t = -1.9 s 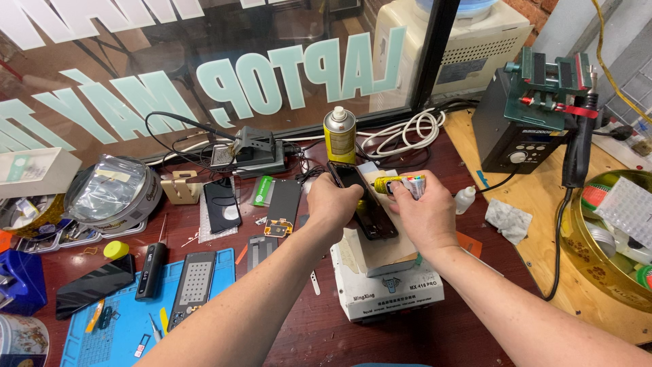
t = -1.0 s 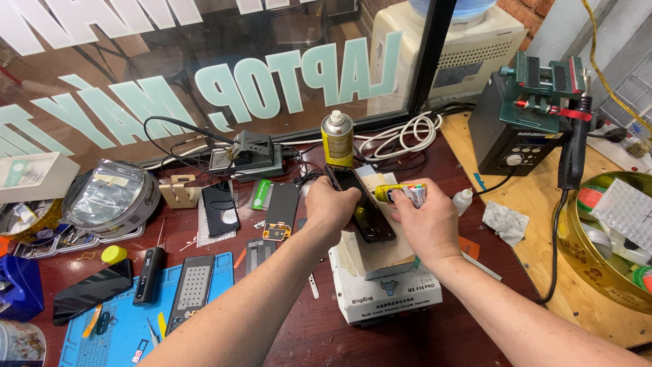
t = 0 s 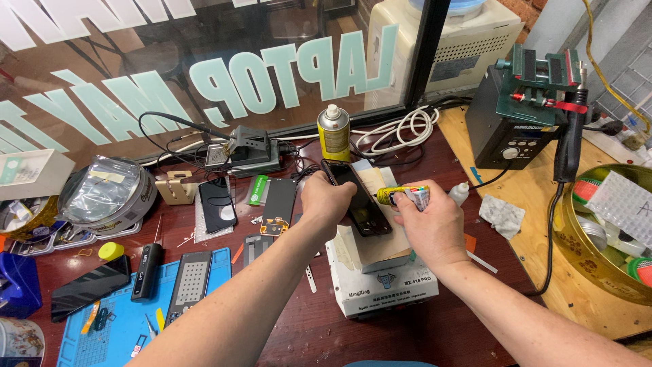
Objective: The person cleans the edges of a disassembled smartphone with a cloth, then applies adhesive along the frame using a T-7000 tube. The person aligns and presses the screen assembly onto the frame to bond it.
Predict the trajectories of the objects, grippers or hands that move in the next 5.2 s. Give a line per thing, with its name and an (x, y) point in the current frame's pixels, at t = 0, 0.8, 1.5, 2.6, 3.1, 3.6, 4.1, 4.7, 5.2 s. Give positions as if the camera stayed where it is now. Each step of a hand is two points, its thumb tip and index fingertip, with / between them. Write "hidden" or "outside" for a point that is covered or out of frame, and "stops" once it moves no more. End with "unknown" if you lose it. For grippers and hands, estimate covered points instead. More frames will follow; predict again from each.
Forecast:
black phone frame with copper edging: (358, 198) (357, 197) (357, 198) (356, 198) (356, 198) (357, 199) (313, 180) (326, 186) (327, 184)
yellow T-7000 glue tube: (401, 196) (408, 205) (414, 214) (422, 224) (420, 214) (411, 199) (422, 166) (385, 169) (385, 170)
left hand: (352, 187)/(343, 185) (351, 188)/(343, 184) (352, 189)/(343, 185) (352, 188)/(343, 185) (351, 188)/(343, 185) (351, 190)/(343, 186) (324, 181)/(321, 183) (340, 192)/(341, 196) (340, 191)/(335, 192)
right hand: (397, 195)/(402, 194) (402, 206)/(407, 205) (409, 214)/(412, 212) (418, 226)/(422, 226) (417, 215)/(428, 217) (406, 196)/(408, 198) (422, 163)/(420, 162) (378, 169)/(383, 170) (377, 171)/(383, 171)

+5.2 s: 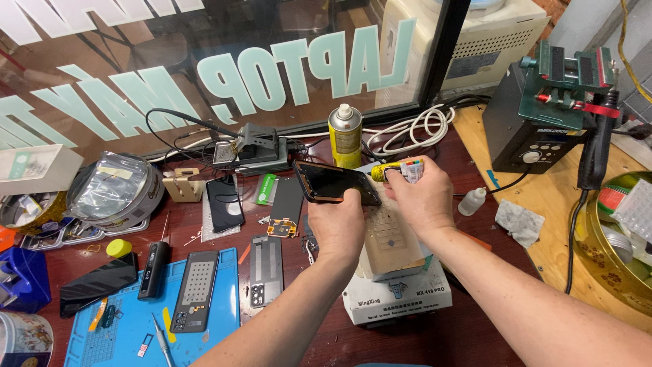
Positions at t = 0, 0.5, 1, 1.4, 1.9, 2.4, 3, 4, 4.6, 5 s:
black phone frame with copper edging: (336, 185) (337, 184) (335, 184) (334, 183) (334, 184) (331, 188) (371, 209) (373, 219) (364, 220) (368, 222)
yellow T-7000 glue tube: (396, 171) (397, 175) (399, 178) (403, 181) (409, 185) (429, 177) (475, 182) (440, 215) (418, 168) (401, 173)
left hand: (350, 192)/(345, 193) (349, 191)/(347, 191) (348, 190)/(343, 190) (350, 191)/(346, 191) (350, 191)/(346, 191) (348, 191)/(348, 186) (368, 207)/(378, 216) (383, 217)/(372, 196) (361, 206)/(358, 201) (366, 205)/(358, 205)
right hand: (388, 171)/(395, 172) (391, 175)/(399, 177) (394, 179)/(403, 183) (397, 183)/(407, 187) (404, 187)/(409, 190) (423, 174)/(421, 173) (478, 177)/(477, 177) (447, 209)/(437, 205) (411, 167)/(416, 164) (394, 174)/(399, 173)

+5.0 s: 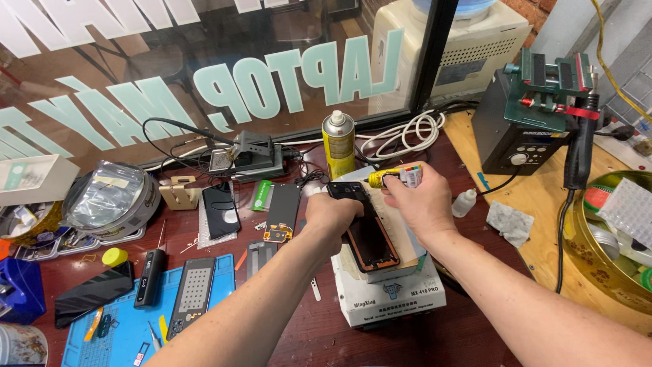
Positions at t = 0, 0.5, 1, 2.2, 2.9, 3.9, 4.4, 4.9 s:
black phone frame with copper edging: (364, 226) (365, 226) (367, 224) (356, 203) stops
yellow T-7000 glue tube: (394, 177) (393, 180) (391, 182) (381, 166) (378, 167) (379, 171) (384, 176) (390, 182)
left hand: (361, 210)/(353, 209) (363, 210)/(352, 210) (364, 208)/(354, 206) (355, 188)/(345, 189) stops
right hand: (388, 179)/(393, 177) (386, 179)/(390, 179) (384, 182)/(396, 180) (374, 166)/(380, 166) (371, 167)/(380, 167) (373, 172)/(382, 168) (378, 176)/(388, 175) (383, 183)/(394, 183)

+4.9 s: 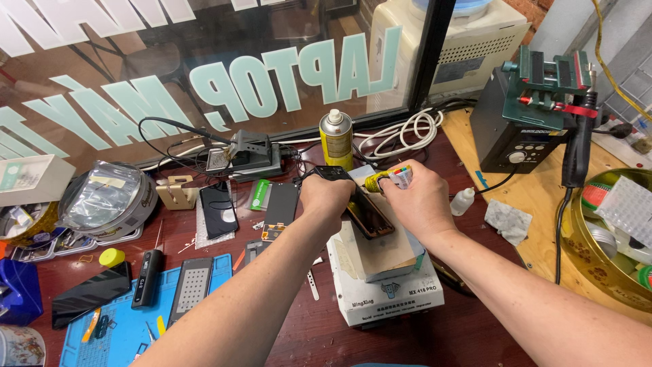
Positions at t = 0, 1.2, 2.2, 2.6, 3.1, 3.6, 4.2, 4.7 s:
black phone frame with copper edging: (356, 202) (353, 200) (354, 200) (353, 200) (329, 176) stops
yellow T-7000 glue tube: (388, 180) (404, 196) (418, 209) (417, 208) (407, 180) (400, 181) stops
left hand: (353, 187)/(341, 188) (349, 187)/(339, 187) (349, 186)/(340, 186) (349, 186)/(336, 185) (327, 171)/(313, 164) stops
right hand: (381, 181)/(392, 181) (400, 197)/(412, 193) (414, 212)/(424, 207) (417, 211)/(430, 214) (398, 180)/(403, 178) (393, 181)/(400, 180) (393, 181)/(400, 180) (394, 187)/(401, 187)

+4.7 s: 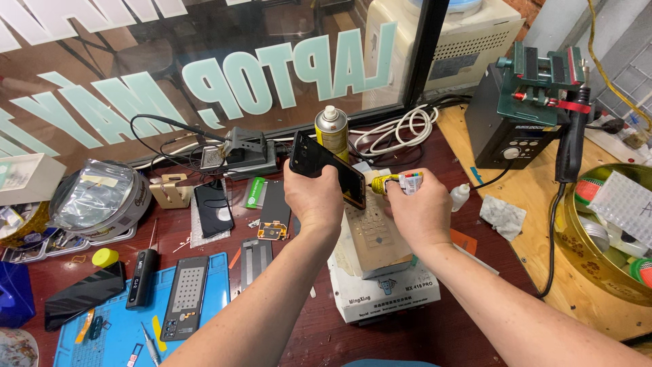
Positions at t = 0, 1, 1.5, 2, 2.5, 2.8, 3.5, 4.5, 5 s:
black phone frame with copper edging: (327, 170) (365, 232) (368, 227) (356, 229) stops
yellow T-7000 glue tube: (395, 183) (451, 171) (447, 167) (269, 156) (230, 254) (241, 273) (240, 241) (260, 239) (264, 238)
small white glue cap: (312, 258) (312, 258) (312, 258) (312, 258) (300, 234) (291, 218) (266, 168) (283, 176) (282, 180)
left hand: (327, 168)/(312, 159) (370, 229)/(364, 199) (368, 214)/(363, 169) (268, 135)/(276, 137) (249, 235)/(249, 236) (257, 259)/(258, 255) (272, 215)/(285, 217) (287, 214)/(300, 216) (292, 216)/(303, 216)
right hand: (390, 184)/(397, 184) (455, 166)/(452, 166) (454, 160)/(449, 162) (318, 133)/(308, 159) (329, 254)/(329, 241) (358, 246)/(356, 245) (291, 153)/(289, 151) (301, 161)/(299, 159) (302, 164)/(301, 160)

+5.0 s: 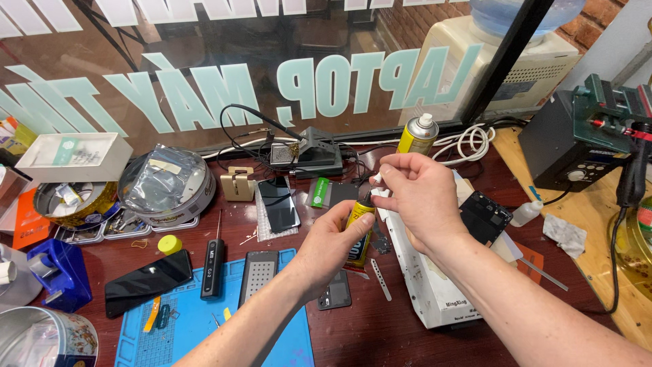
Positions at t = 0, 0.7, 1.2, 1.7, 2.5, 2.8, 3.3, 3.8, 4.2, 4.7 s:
yellow T-7000 glue tube: (359, 234) (360, 233) (341, 216) (314, 222) (202, 233) stops
small white glue cap: (375, 179) (376, 183) (365, 200) (338, 215) (218, 210) stops
black screen assembly with orange flex circuit: (343, 194) (343, 194) (343, 194) (343, 194) (343, 194) (344, 210) (348, 191) (413, 158) (500, 161) (507, 154)
left hand: (371, 216)/(375, 218) (373, 217)/(377, 217) (359, 222)/(355, 214) (329, 232)/(324, 214) (299, 206)/(297, 205) (343, 220)/(322, 206) (337, 190)/(335, 190) (380, 152)/(383, 152) (416, 155)/(409, 153) (422, 153)/(418, 152)
right hand: (384, 166)/(379, 163) (379, 172)/(375, 169) (367, 193)/(364, 195) (336, 203)/(351, 225) (376, 206)/(373, 205) (376, 216)/(370, 216) (411, 195)/(402, 193) (440, 192)/(423, 192) (475, 186)/(457, 188) (473, 185)/(456, 185)

